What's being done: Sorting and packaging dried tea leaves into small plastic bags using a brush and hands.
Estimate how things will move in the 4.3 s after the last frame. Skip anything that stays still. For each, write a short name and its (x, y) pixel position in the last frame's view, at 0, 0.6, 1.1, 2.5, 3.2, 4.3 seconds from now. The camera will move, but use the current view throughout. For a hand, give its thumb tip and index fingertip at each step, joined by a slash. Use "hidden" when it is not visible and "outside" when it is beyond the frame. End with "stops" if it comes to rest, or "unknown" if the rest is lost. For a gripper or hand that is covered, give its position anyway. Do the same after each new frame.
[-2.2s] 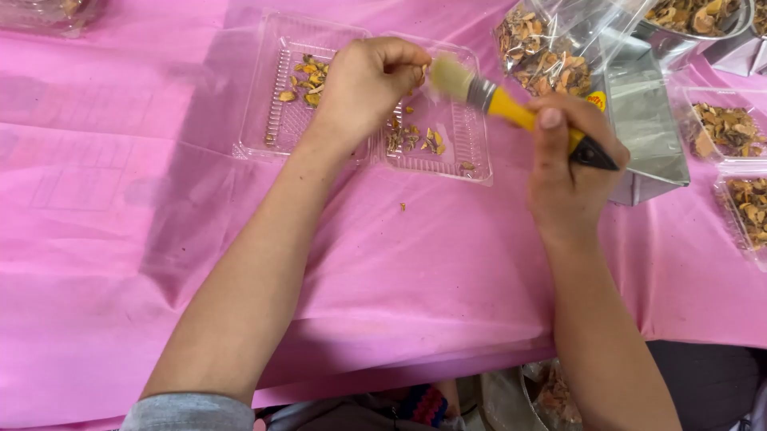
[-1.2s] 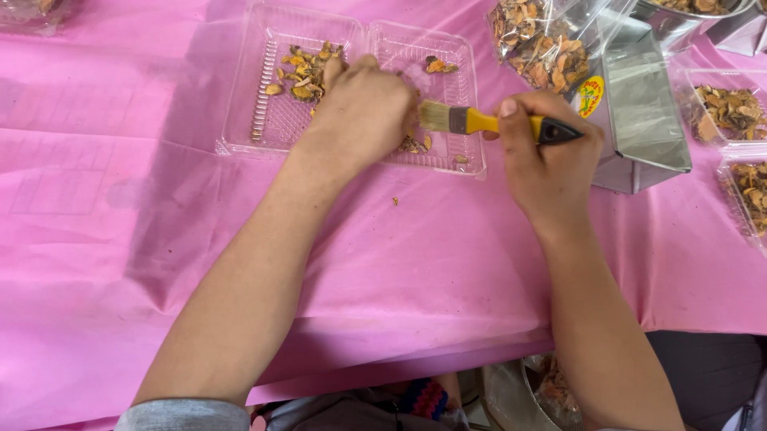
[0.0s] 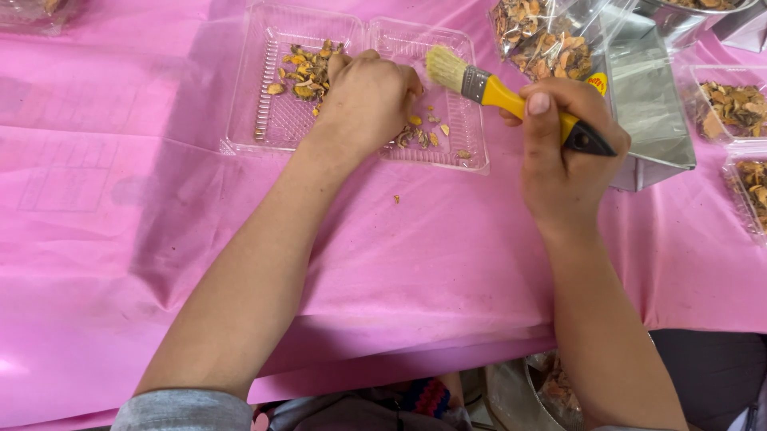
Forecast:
yellow and black handled paintbrush: (515, 103) (498, 118) (518, 82) (500, 85) (491, 90) (521, 67)
small orange dried leaf piece: hidden (415, 57) (355, 29) hidden hidden hidden
orange and dark dried leaf piece: (440, 59) (440, 59) (440, 59) hidden (400, 27) hidden
left hand: (401, 99)/(416, 100) (400, 70)/(422, 74) (341, 33)/(350, 31) (410, 99)/(393, 121) (388, 30)/(402, 36) (407, 59)/(412, 65)
right hand: (542, 94)/(527, 94) (513, 100)/(500, 108) (538, 77)/(525, 83) (502, 65)/(494, 76) (504, 65)/(491, 89) (552, 49)/(527, 54)

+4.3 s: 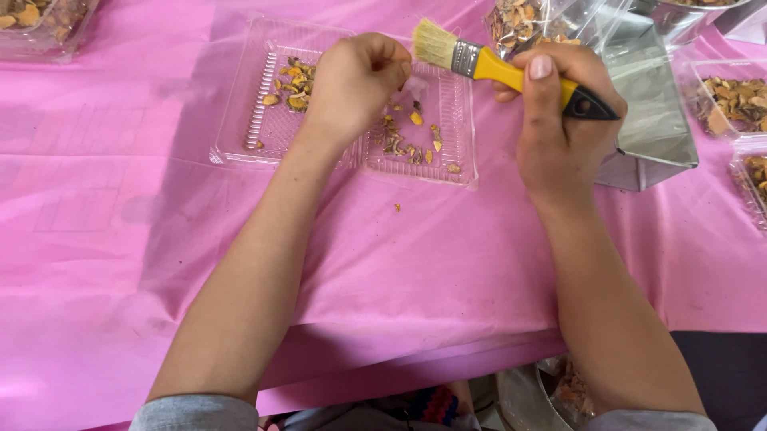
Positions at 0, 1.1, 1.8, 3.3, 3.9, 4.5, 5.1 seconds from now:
yellow and black handled paintbrush: (513, 75) (508, 68) (471, 107) (489, 93) (486, 102) (462, 83) (440, 108)
small yellow dried leaf piece: (416, 117) (416, 117) (416, 117) (397, 51) (399, 65) hidden hidden
left hand: (404, 69)/(409, 75) (385, 39)/(377, 6) (412, 127)/(383, 108) (394, 47)/(396, 66) (393, 82)/(404, 25) (313, 56)/(329, 44) (361, 115)/(347, 94)
right hand: (542, 58)/(519, 62) (548, 65)/(528, 59) (465, 94)/(467, 102) (504, 78)/(491, 97) (492, 85)/(485, 109) (457, 92)/(455, 82) (436, 120)/(431, 105)

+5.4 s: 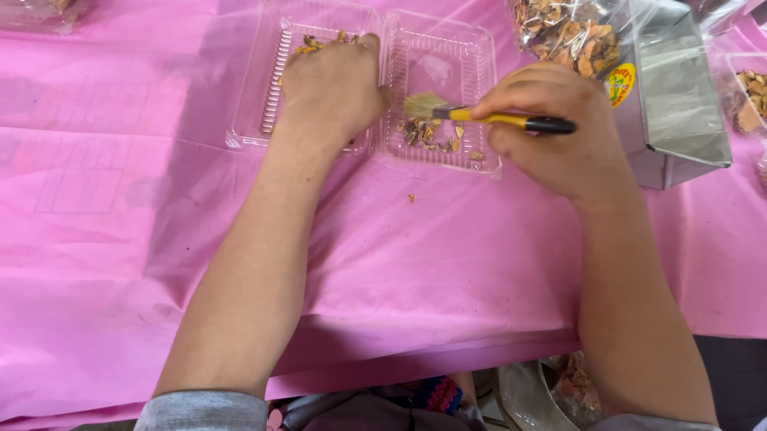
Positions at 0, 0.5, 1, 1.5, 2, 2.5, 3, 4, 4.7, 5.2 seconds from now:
yellow and black handled paintbrush: (487, 116) (508, 99) (540, 92) (539, 95) (548, 88) (546, 63) (537, 90) (532, 62) (510, 85) (478, 109)
pinch of dried leaf bits: hidden hidden hidden hidden hidden (426, 40) (422, 28) (421, 36) (409, 11) hidden
left hand: (379, 93)/(361, 67) (378, 110)/(373, 96) (412, 115)/(404, 124) (439, 133)/(421, 119) (421, 107)/(415, 111) (428, 41)/(432, 42) (423, 26)/(436, 26) (420, 37)/(433, 35) (409, 8)/(422, 3) (340, 59)/(355, 34)
right hand: (491, 125)/(473, 114) (518, 89)/(507, 91) (547, 85)/(536, 89) (547, 85)/(534, 90) (561, 84)/(548, 87) (575, 52)/(558, 49) (561, 68)/(538, 72) (560, 58)/(542, 52) (533, 71)/(512, 80) (478, 108)/(469, 103)

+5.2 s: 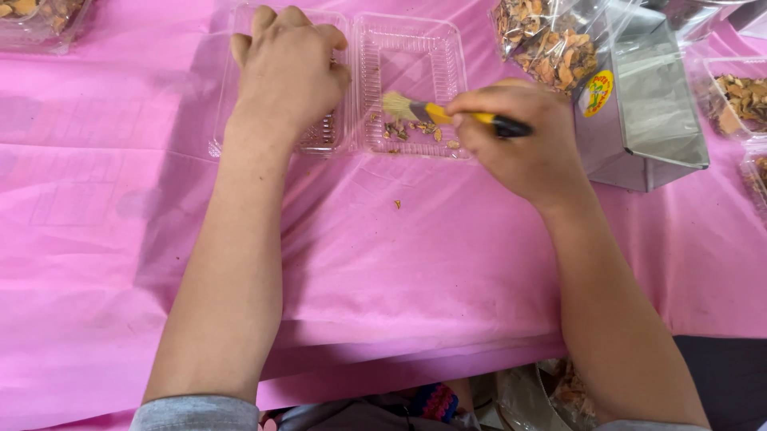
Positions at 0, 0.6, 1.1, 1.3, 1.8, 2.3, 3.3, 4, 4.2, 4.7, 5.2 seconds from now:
yellow and black handled paintbrush: (458, 116) (487, 103) (514, 104) (503, 123) (517, 112) (525, 106) (506, 88) (476, 129) (505, 113) (503, 114) (479, 131)
left hand: (326, 71)/(340, 46) (360, 101)/(354, 74) (383, 116)/(374, 124) (397, 148)/(374, 141) (438, 147)/(400, 132) (386, 116)/(399, 125) (342, 59)/(327, 61) (397, 141)/(382, 139) (392, 131)/(377, 131) (404, 141)/(414, 134) (375, 140)/(374, 148)
right hand: (457, 115)/(448, 111) (489, 106)/(468, 94) (513, 89)/(506, 77) (508, 99)/(505, 81) (526, 87)/(530, 74) (538, 76)/(538, 73) (507, 76)/(500, 78) (477, 102)/(482, 90) (514, 81)/(519, 78) (509, 82)/(513, 81) (486, 100)/(486, 96)

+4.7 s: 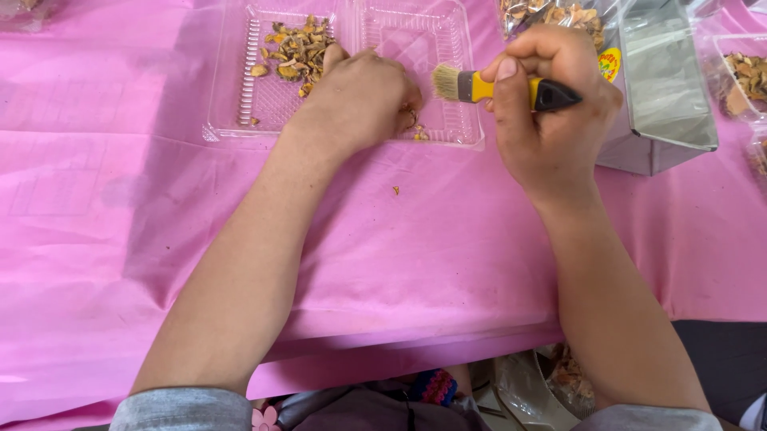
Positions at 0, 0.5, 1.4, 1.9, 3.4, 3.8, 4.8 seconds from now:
yellow and black handled paintbrush: (506, 90) (480, 110) (510, 88) (501, 73) (471, 83) (490, 81) (504, 76)
left hand: (401, 123)/(412, 116) (371, 122)/(370, 131) (384, 98)/(392, 99) (397, 54)/(395, 68) (384, 100)/(378, 104) (389, 111)/(381, 112) (391, 14)/(395, 20)
right hand: (513, 55)/(516, 55) (487, 76)/(488, 72) (523, 51)/(529, 50) (529, 41)/(513, 49) (474, 59)/(465, 71) (489, 54)/(489, 68) (536, 56)/(503, 62)

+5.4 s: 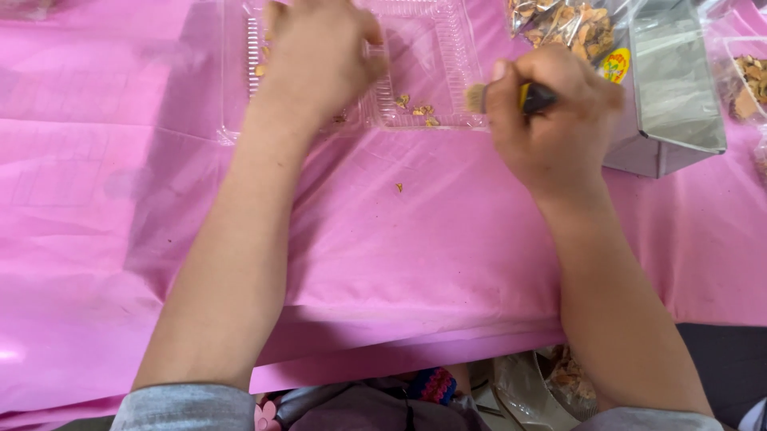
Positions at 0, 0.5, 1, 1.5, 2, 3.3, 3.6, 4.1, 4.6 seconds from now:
yellow and black handled paintbrush: (509, 98) (479, 102) (498, 91) (484, 84) (458, 90) (484, 78) (487, 75) (517, 59) (476, 80)
pinch of dried leaf bits: hidden hidden hidden hidden hidden hidden hidden (405, 51) (392, 34)
left hand: (367, 56)/(371, 62) (409, 119)/(392, 123) (387, 101)/(392, 108) (395, 10)/(367, 22) (382, 26)/(373, 25) (380, 114)/(391, 120) (404, 112)/(404, 124) (393, 50)/(402, 57) (376, 37)/(402, 34)
right hand: (509, 63)/(517, 84) (480, 69)/(486, 91) (508, 52)/(512, 79) (512, 70)/(502, 74) (467, 90)/(461, 85) (491, 58)/(482, 66) (493, 53)/(487, 62) (559, 44)/(548, 40) (494, 71)/(479, 69)

